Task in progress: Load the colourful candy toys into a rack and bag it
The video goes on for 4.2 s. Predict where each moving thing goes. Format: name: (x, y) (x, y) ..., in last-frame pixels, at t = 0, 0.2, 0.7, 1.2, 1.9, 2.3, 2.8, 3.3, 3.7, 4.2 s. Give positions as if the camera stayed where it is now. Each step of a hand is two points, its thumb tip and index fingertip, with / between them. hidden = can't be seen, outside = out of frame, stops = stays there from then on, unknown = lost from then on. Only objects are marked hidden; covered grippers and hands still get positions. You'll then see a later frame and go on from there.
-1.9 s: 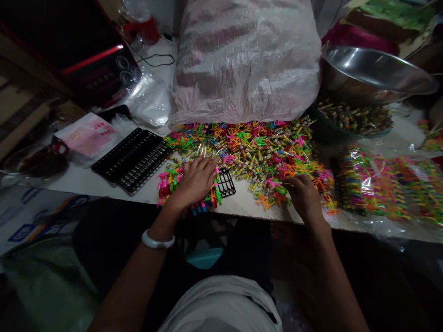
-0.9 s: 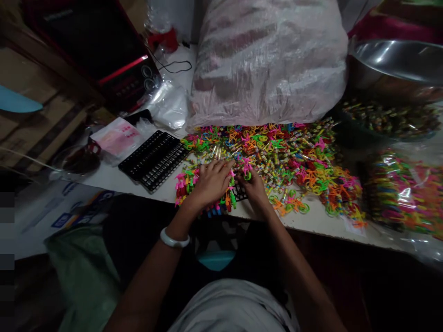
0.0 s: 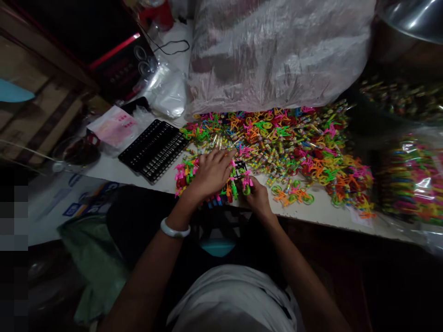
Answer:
orange and green candy toy: hidden hidden (306, 194) (306, 187) (262, 170) (238, 162) (236, 164) hidden hidden hidden
green and orange candy toy: hidden hidden hidden hidden (285, 195) (285, 195) (285, 195) (285, 195) (286, 196) (285, 180)
left hand: (231, 166)/(235, 150) (235, 166)/(238, 150) (248, 183)/(242, 176) (247, 184)/(246, 173) (232, 167)/(230, 155) (232, 167)/(236, 146) (237, 167)/(235, 157) (240, 167)/(236, 156) (240, 167)/(236, 156) (244, 173)/(240, 153)
right hand: (243, 185)/(239, 179) (242, 190)/(236, 181) (241, 189)/(234, 185) (313, 188)/(306, 182) (250, 172)/(249, 172) (237, 170)/(232, 163) (235, 171)/(229, 166) (349, 181)/(346, 177) (293, 190)/(284, 187) (275, 184)/(280, 179)

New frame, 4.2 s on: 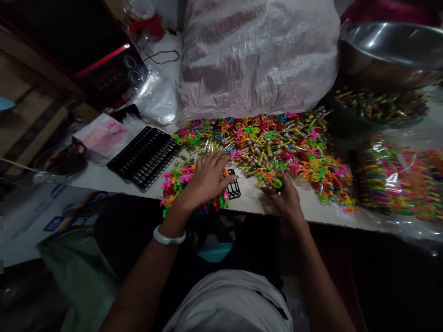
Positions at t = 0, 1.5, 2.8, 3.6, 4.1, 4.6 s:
green and orange candy toy: (272, 182) (233, 196) (229, 201) stops
yellow and green candy toy: hidden hidden (314, 183) (238, 172) (228, 178) (226, 175)
left hand: (234, 176)/(231, 158) (234, 185)/(232, 185) (233, 184)/(232, 168) (226, 170)/(229, 160) (233, 163)/(229, 166) (225, 159)/(223, 162)
right hand: (264, 186)/(269, 181) (229, 195)/(225, 192) (315, 184)/(317, 186) (235, 176)/(230, 169) (232, 181)/(224, 168) (231, 179)/(223, 171)

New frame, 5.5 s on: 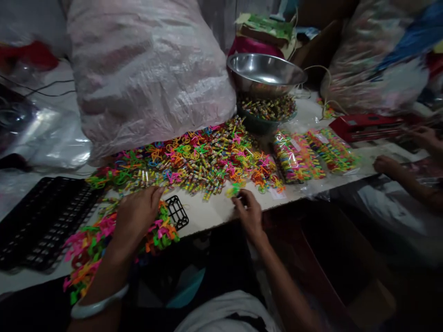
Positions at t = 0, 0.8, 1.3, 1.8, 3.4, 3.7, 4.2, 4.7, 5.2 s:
green and yellow candy toy: (235, 191) (265, 211) (213, 233) (200, 257) (236, 232) (256, 226) hidden hidden hidden
left hand: (162, 190)/(160, 193) (162, 189)/(159, 190) (224, 235)/(224, 238) (204, 256)/(203, 253) (238, 231)/(236, 231) (244, 240)/(240, 234) (233, 244)/(229, 243) (228, 239)/(230, 238) (168, 208)/(155, 191)
right hand: (235, 198)/(236, 193) (268, 218)/(267, 213) (230, 243)/(223, 236) (211, 258)/(202, 248) (240, 242)/(236, 237) (252, 232)/(254, 238) unknown

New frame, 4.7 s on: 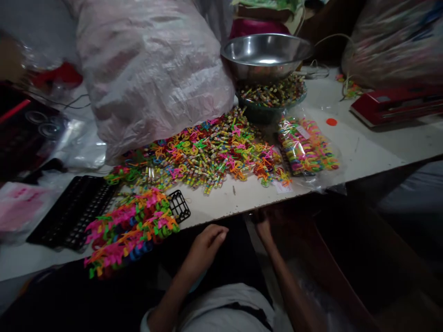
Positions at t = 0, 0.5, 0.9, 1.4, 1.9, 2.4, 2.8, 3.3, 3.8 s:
black plastic rack loaded with candy toys: (137, 229) (136, 228) (139, 227) (140, 227) (142, 229) (142, 227) (141, 229) (147, 228) (147, 228)
light orange candy toy: hidden hidden hidden (239, 172) (188, 197) (172, 192) (173, 192) stops
left hand: (226, 232)/(230, 232) (164, 200)/(154, 185) (165, 198)/(153, 183) (165, 199)/(154, 183) (166, 201)/(156, 185) (163, 201)/(156, 185) (159, 198)/(157, 183) (163, 191)/(167, 190) (162, 188)/(160, 192)
right hand: (257, 208)/(255, 205) (222, 190)/(219, 185) (253, 169)/(249, 166) (244, 172)/(247, 169) (191, 203)/(194, 187) (173, 196)/(167, 180) (177, 196)/(169, 180) (179, 197)/(173, 182) (176, 198)/(173, 197)

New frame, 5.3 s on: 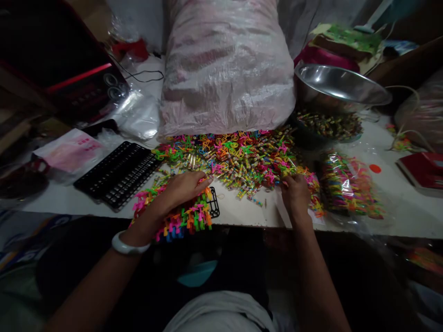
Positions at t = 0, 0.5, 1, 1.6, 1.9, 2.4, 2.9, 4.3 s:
pink candy toy: (284, 182) (266, 183) (240, 192) (225, 188) (223, 207) (219, 214) (217, 213) (212, 215)
left hand: (211, 180)/(204, 183) (211, 180)/(204, 182) (218, 192)/(217, 180) (215, 187)/(216, 177) (212, 187)/(215, 176) (208, 201)/(217, 205) (208, 203)/(215, 202) (210, 199)/(215, 190)
right hand: (281, 183)/(279, 180) (264, 186)/(264, 181) (236, 196)/(238, 193) (216, 192)/(219, 185) (216, 213)/(216, 207) (217, 216)/(213, 213) (216, 216)/(210, 209) (310, 191)/(314, 192)

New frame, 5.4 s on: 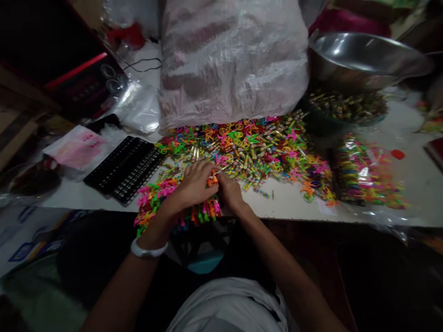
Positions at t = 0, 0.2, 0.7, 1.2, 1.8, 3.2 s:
pink and lime candy toy: hidden hidden hidden (292, 169) (255, 185) (224, 206)
left hand: (215, 183)/(218, 169) (219, 179)/(216, 167) (219, 180)/(216, 168) (218, 180)/(216, 168) (228, 186)/(234, 169) (224, 190)/(219, 189)
right hand: (217, 183)/(211, 180) (228, 182)/(222, 175) (282, 154)/(280, 148) (290, 175)/(286, 169) (245, 192)/(248, 185) (226, 205)/(216, 196)

